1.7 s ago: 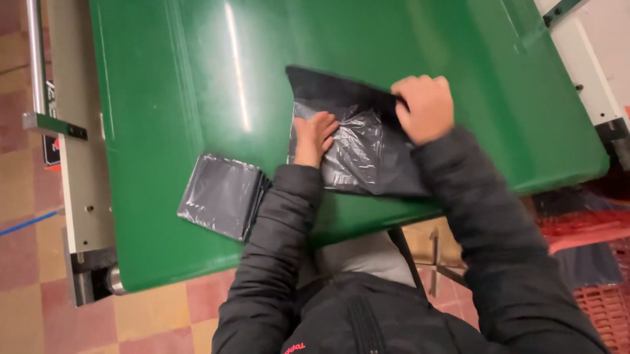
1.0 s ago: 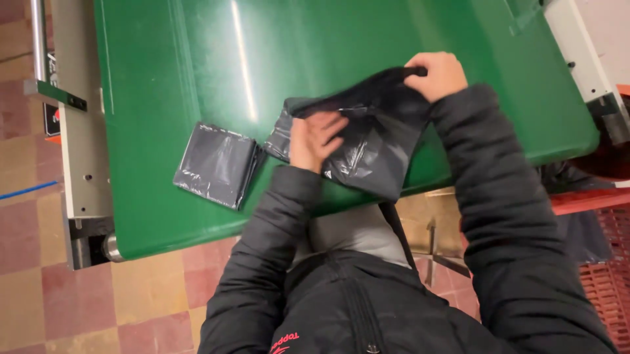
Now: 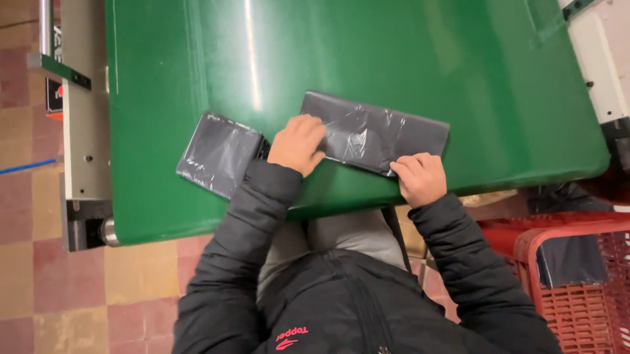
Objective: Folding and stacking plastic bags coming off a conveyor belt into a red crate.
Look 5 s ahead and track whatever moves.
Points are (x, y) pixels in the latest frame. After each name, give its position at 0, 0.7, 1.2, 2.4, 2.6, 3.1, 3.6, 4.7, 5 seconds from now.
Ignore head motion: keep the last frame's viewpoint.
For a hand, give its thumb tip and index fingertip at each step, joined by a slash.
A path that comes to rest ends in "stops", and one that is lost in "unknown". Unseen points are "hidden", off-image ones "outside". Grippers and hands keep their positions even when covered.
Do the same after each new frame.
folded glossy black plastic bag: (220, 154) (220, 154) (220, 154) (306, 213) (330, 197) (328, 198) outside hidden hidden
dark grey plastic bag: (374, 136) (378, 145) (369, 186) (223, 273) (274, 238) (269, 238) outside hidden hidden
glossy black plastic bag: hidden hidden hidden outside outside outside (234, 106) (210, 149) (207, 190)
left hand: (319, 146)/(314, 119) (348, 121)/(352, 141) (368, 154)/(358, 148) (268, 247)/(256, 221) (242, 229)/(217, 195) (284, 219)/(275, 195) (257, 209)/(250, 217) (253, 238)/(239, 218) (230, 255)/(225, 232)
right hand: (401, 171)/(393, 162) (399, 172)/(395, 160) (405, 168)/(412, 148) (335, 202)/(335, 176) (344, 197)/(342, 177) (352, 191)/(354, 171) outside unknown

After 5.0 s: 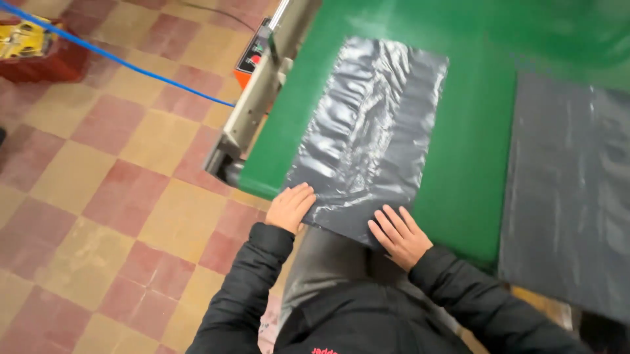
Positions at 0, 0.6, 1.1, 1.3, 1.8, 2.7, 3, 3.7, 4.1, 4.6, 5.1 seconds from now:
glossy black plastic bag: (366, 138) (345, 111) (352, 112) (353, 111) (354, 108) (363, 158) (368, 151) (346, 137) stops
dark grey plastic bag: (571, 192) (571, 192) (571, 192) (571, 192) (571, 192) (571, 192) (571, 192) (571, 192) (539, 147) (493, 138) (485, 136)
left hand: (304, 217)/(314, 194) (292, 155)/(295, 147) (307, 94)/(296, 97) (306, 95)/(297, 98) (328, 105)/(330, 101) (324, 199)/(321, 195) (336, 144)/(326, 152) (455, 229)/(491, 198) (468, 206)/(480, 197) (442, 113)/(436, 112) (436, 123)/(430, 109)
right hand: (392, 254)/(372, 220) (428, 174)/(430, 167) (397, 91)/(404, 76) (386, 90)/(393, 75) (381, 88)/(381, 77) (342, 209)/(335, 185) (379, 172)/(374, 167) (498, 252)/(496, 242) (542, 255)/(582, 248) (562, 122)/(574, 116) (526, 118)/(548, 99)

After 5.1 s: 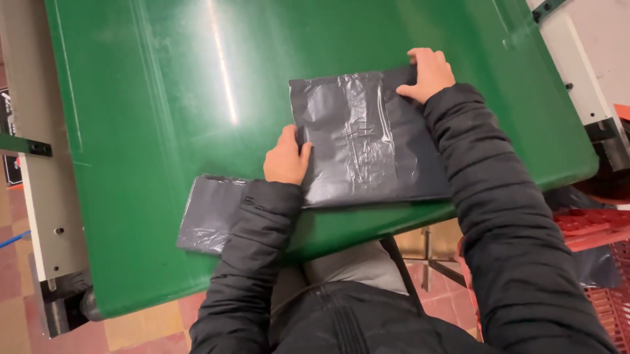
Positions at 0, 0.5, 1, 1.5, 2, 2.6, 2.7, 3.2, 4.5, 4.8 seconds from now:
glossy black plastic bag: (214, 213) (214, 213) (214, 213) (214, 213) (214, 213) (214, 213) (245, 206) (269, 261) (501, 263) (513, 266)
dark grey plastic bag: (366, 138) (366, 166) (371, 170) (385, 173) (411, 178) (298, 191) (254, 192) (274, 251) (505, 263) (517, 266)
left hand: (311, 144)/(297, 132) (279, 146)/(321, 140) (338, 217)/(329, 192) (351, 229)/(349, 227) (392, 165)/(383, 159) (258, 204)/(241, 198) (217, 193)/(199, 192) (258, 235)/(242, 228) (283, 252)/(282, 259) (300, 266)/(294, 252)
right hand: (402, 84)/(414, 55) (419, 145)/(420, 139) (426, 195)/(422, 192) (383, 237)/(372, 212) (429, 207)/(423, 188) (308, 206)/(310, 180) (272, 203)/(282, 177) (276, 251)/(270, 210) (506, 286)/(498, 289) (509, 289)/(518, 289)

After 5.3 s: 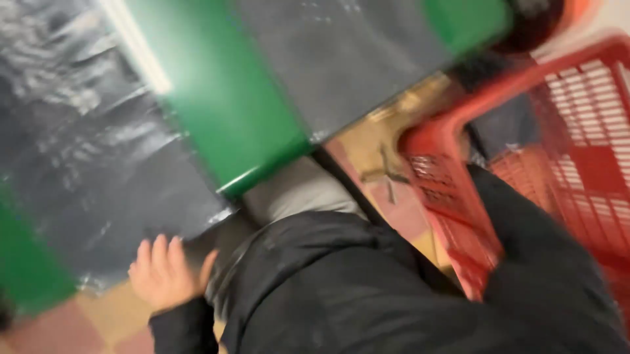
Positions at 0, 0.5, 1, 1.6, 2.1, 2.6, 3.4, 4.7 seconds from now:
glossy black plastic bag: (93, 148) (143, 170) (127, 167) (135, 138) (147, 132) (124, 136) (163, 182) (133, 207)
left hand: (213, 247)/(175, 239) (163, 287)/(135, 277) (149, 304)/(136, 292) (33, 180)/(53, 183) (72, 179)/(64, 185) (125, 153)/(113, 137) (143, 245)/(139, 246) (315, 169)/(308, 121)
right hand: (431, 128)/(428, 112) (440, 152)/(428, 132) (248, 232)/(234, 236) (120, 66)/(117, 57) (129, 70)/(107, 43) (105, 89)/(91, 72) (175, 226)/(155, 217) (358, 143)/(351, 137)

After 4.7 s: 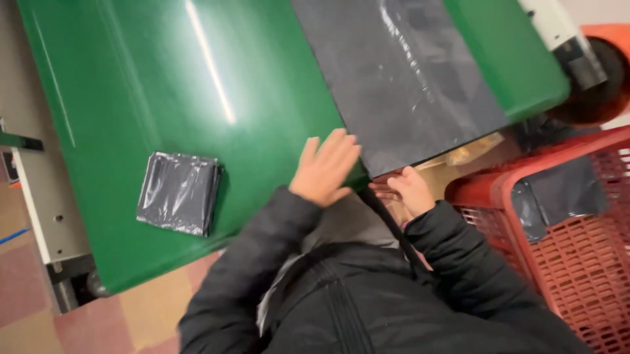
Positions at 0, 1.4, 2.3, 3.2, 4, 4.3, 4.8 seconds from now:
glossy black plastic bag: (180, 193) (180, 193) (180, 193) (180, 193) (180, 193) (187, 177) (241, 190)
dark grey plastic bag: (399, 74) (329, 93) (330, 114) (330, 121) (344, 144) (377, 132) (407, 152)
left hand: (349, 191)/(354, 144) (263, 98)/(255, 103) (225, 76)/(276, 74) (223, 87)/(270, 89) (302, 140)/(299, 139) (153, 186)/(125, 170) (206, 193)/(195, 183)
right hand: (391, 178)/(385, 171) (368, 28)/(382, 9) (382, 103)/(379, 96) (384, 145)/(374, 139) (352, 186)/(346, 171) (388, 147)/(380, 132) (419, 156)/(402, 152)

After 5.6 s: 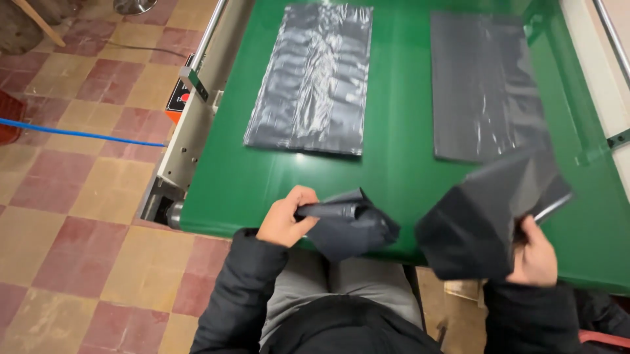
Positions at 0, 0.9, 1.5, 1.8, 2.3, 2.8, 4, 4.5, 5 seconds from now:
glossy black plastic bag: (346, 226) (311, 186) stops
dark grey plastic bag: (489, 214) (395, 193) (388, 194) (388, 195) (370, 190) (382, 203) (403, 232) (401, 209) (396, 202)
left hand: (314, 219)/(314, 201) (202, 129)/(179, 117) (171, 112)/(152, 93) (174, 117)/(155, 100) (167, 126)/(140, 105) (332, 231)/(325, 184) (365, 258)/(377, 249) (372, 223)/(364, 219) (374, 197)/(360, 195)
right hand: (525, 217)/(501, 205) (410, 202)/(400, 188) (402, 198)/(391, 190) (402, 198)/(391, 191) (389, 193)/(376, 184) (399, 218)/(389, 210) (424, 273)/(407, 256) (418, 242)/(415, 231) (420, 211)/(430, 203)

